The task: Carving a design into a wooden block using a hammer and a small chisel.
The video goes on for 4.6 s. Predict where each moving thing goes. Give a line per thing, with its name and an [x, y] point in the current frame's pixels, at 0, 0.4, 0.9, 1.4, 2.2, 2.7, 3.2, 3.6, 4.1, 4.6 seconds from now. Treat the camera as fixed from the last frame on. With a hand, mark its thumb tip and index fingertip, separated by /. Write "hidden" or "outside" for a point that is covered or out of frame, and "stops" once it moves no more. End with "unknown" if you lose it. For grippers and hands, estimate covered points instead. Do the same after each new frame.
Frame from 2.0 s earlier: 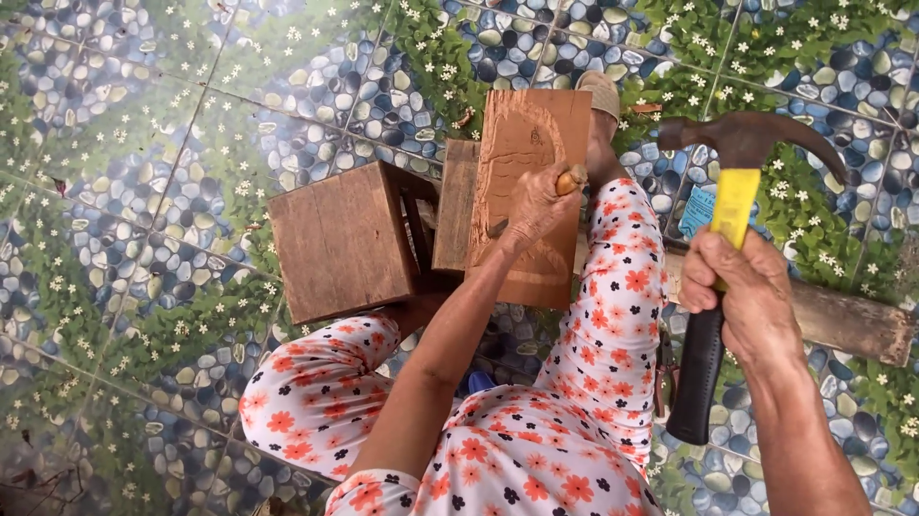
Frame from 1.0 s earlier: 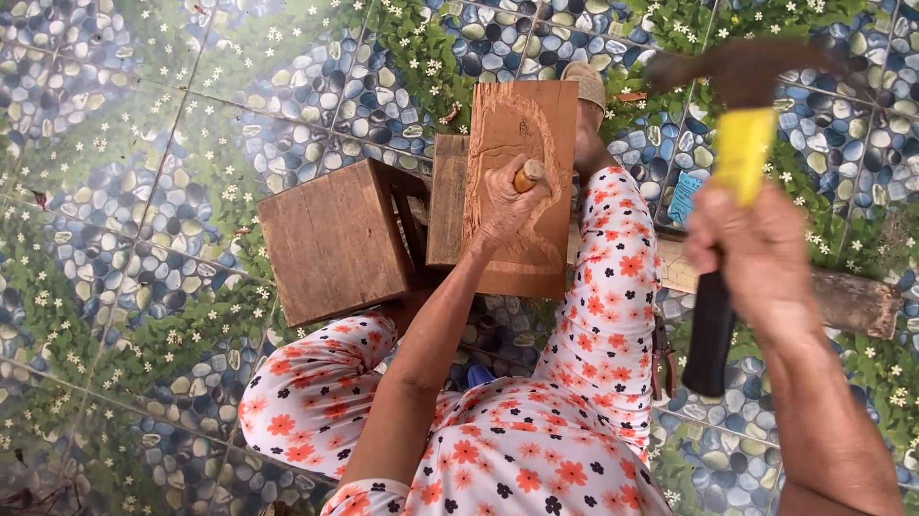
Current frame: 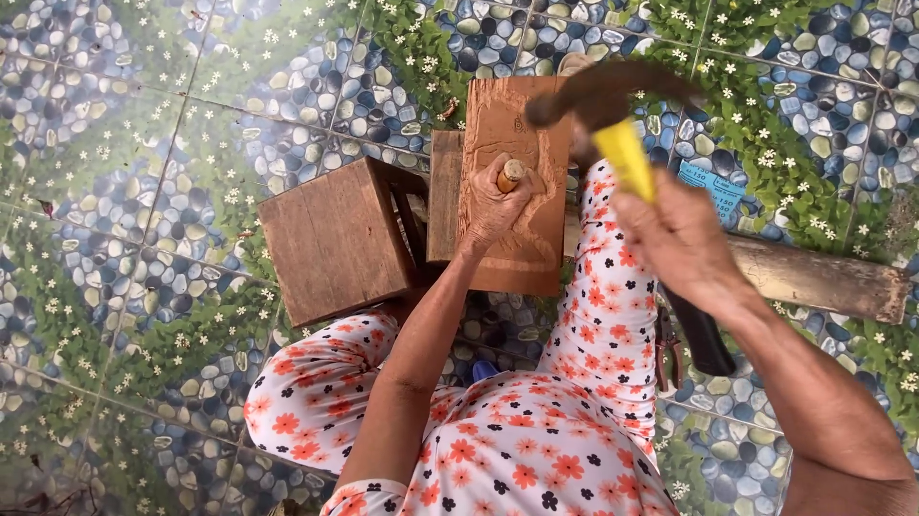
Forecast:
claw hammer with yellow and black handle: [635, 178] [622, 177] [700, 206] [686, 223] [614, 225] [628, 238] stops
small wooden-handled chisel: [504, 185] [505, 186] [522, 189] [523, 191] [435, 216] [449, 192] [451, 189] [380, 226] [418, 253] [412, 272]
left hand: [525, 177]/[515, 180] [530, 179]/[512, 187] [554, 173]/[547, 170] [557, 176]/[545, 177] [461, 195]/[452, 215] [473, 172]/[465, 192] [480, 170]/[472, 186] [392, 195]/[388, 210] [447, 234]/[440, 236] [435, 247]/[432, 255]
right hand: [623, 203]/[621, 211] [616, 199]/[626, 211] [680, 220]/[679, 230] [670, 239]/[665, 247] [602, 236]/[608, 254] [612, 245]/[612, 265] [616, 245]/[616, 268] [601, 255]/[603, 267] stops

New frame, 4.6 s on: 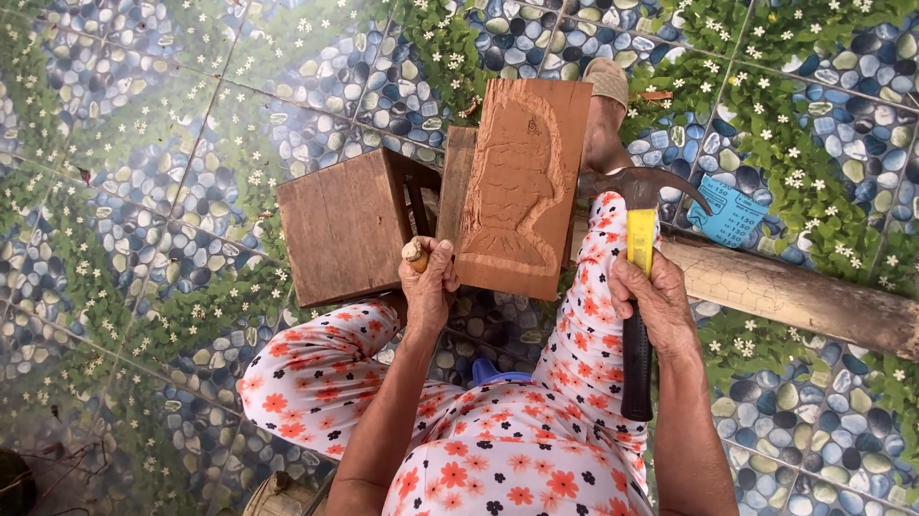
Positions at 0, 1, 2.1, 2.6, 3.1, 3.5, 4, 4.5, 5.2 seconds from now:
claw hammer with yellow and black handle: [640, 251] [643, 247] [650, 251] [650, 251] [645, 251] [641, 250] [641, 260] [584, 308] [570, 275]
small wooden-handled chisel: [422, 262] [346, 243] [355, 238] [353, 235] [347, 222] [357, 217] [417, 245] [426, 261] [381, 284]
left hand: [446, 240]/[443, 247] [377, 228]/[378, 221] [377, 212]/[372, 218] [371, 216]/[367, 217] [367, 212]/[365, 207] [382, 203]/[381, 200] [461, 231]/[454, 220] [464, 254]/[462, 243] [398, 251]/[395, 250]
right hand: [617, 259]/[617, 273] [621, 254]/[623, 265] [627, 253]/[628, 267] [625, 257]/[628, 273] [623, 255]/[625, 269] [618, 256]/[620, 270] [618, 267]/[622, 284] [567, 322]/[578, 335] [553, 289]/[561, 294]

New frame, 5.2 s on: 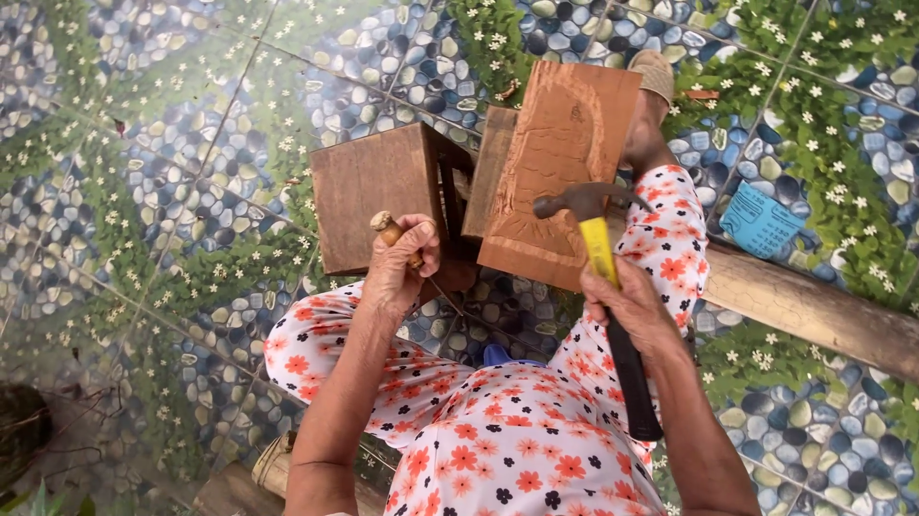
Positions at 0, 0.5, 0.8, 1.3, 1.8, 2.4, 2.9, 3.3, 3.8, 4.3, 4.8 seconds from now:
claw hammer with yellow and black handle: [602, 264] [525, 292] [600, 279] [603, 289] [700, 334] [727, 308] [735, 307] [731, 302] [727, 283] stops
small wooden-handled chisel: [411, 255] [429, 254] [439, 248] [449, 247] [446, 244] [468, 237] [464, 243] [472, 256] [480, 259] [489, 264] [487, 266]
left hand: [431, 224]/[428, 223] [455, 225]/[453, 228] [467, 226]/[465, 229] [477, 224]/[474, 228] [478, 226]/[473, 224] [501, 222]/[499, 220] [497, 227]/[495, 225] [500, 236]/[500, 235] [507, 241]/[507, 236] [518, 257]/[521, 250] [505, 252]/[518, 244]
right hand: [584, 276]/[590, 282] [655, 274]/[657, 273] [654, 270]/[645, 273] [714, 288]/[702, 289] [683, 332]/[681, 331] [697, 312]/[704, 312] [760, 316]/[762, 315] [751, 282]/[752, 282] [713, 277]/[717, 278] [568, 262]/[556, 255] [530, 243]/[532, 238]

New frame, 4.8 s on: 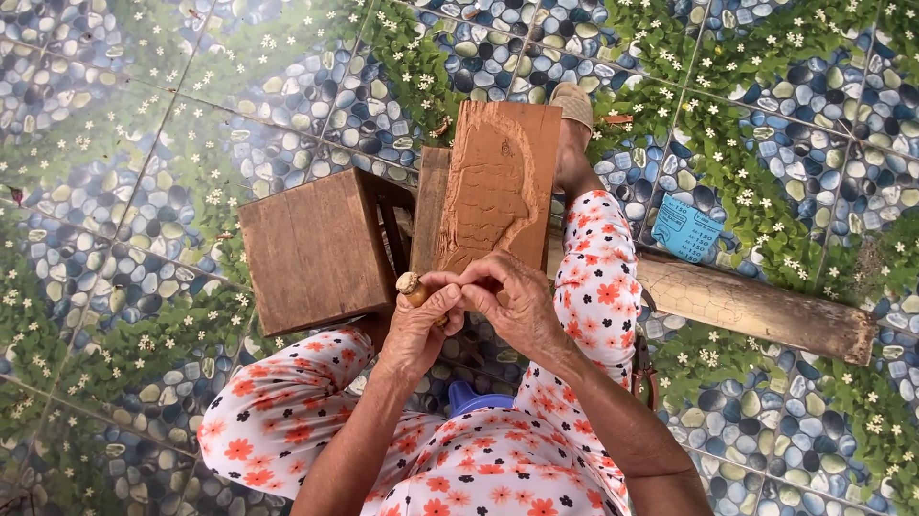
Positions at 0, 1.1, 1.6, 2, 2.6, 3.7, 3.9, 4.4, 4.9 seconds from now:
small wooden-handled chisel: [429, 305] [438, 309] [437, 304] [439, 306] [434, 315] [338, 370] [324, 360] [318, 352] [324, 350]
left hand: [446, 289]/[459, 280] [473, 300]/[475, 281] [472, 289]/[473, 278] [475, 300]/[472, 286] [472, 298]/[468, 286] [370, 338]/[376, 329] [338, 333]/[341, 322] [336, 327]/[344, 321] [341, 325]/[351, 322]
right hand: [464, 283]/[465, 277] [483, 285]/[479, 281] [480, 280]/[480, 269] [487, 267]/[475, 266] [483, 270]/[474, 278] [454, 201]/[457, 201] [454, 196]/[451, 198] [452, 205]/[454, 204] [453, 203]/[454, 206]

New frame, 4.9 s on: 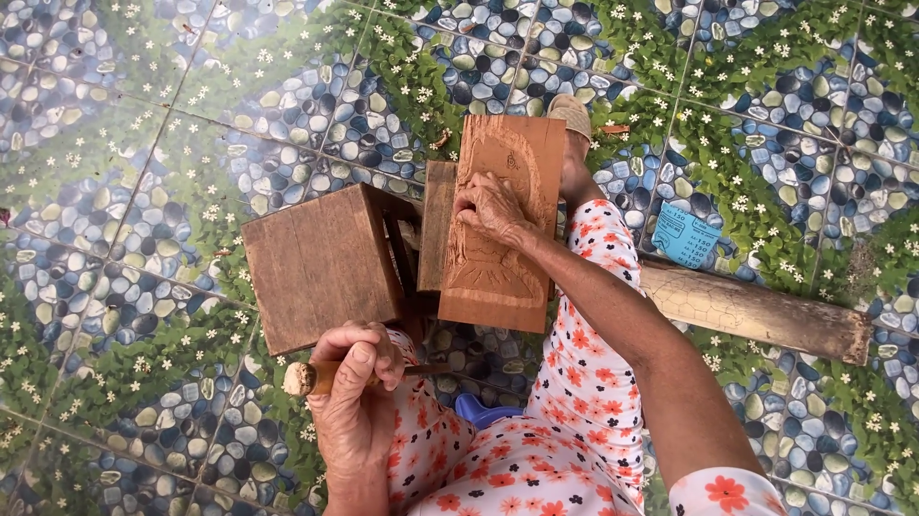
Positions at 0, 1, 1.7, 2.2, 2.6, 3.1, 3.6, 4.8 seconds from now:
small wooden-handled chisel: [359, 376] [360, 377] [353, 368] [495, 279] [507, 253] stops
left hand: [369, 346]/[378, 343] [369, 351]/[378, 348] [370, 346]/[373, 334] [484, 286]/[493, 288] [497, 291]/[528, 282] [486, 273]/[537, 246] [505, 209]/[506, 202] [451, 223]/[456, 221]
right hand: [460, 215]/[461, 218] [454, 217]/[458, 216] [473, 207]/[473, 210] [516, 187]/[519, 178] [535, 207]/[527, 195] [527, 200]/[527, 180] [508, 203]/[512, 183] [479, 234]/[476, 230]

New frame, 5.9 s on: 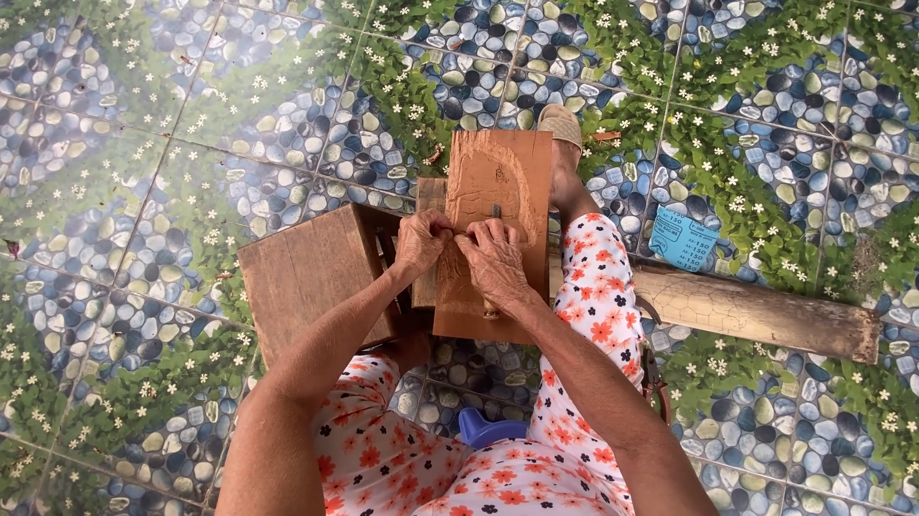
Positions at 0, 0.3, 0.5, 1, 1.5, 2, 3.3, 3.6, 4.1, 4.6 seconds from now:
right hand: [471, 256]/[461, 245] [477, 252]/[467, 240] [478, 250]/[471, 237] [476, 250]/[470, 238] [471, 254]/[456, 241] [473, 251]/[464, 235] [455, 239]/[456, 238] stops

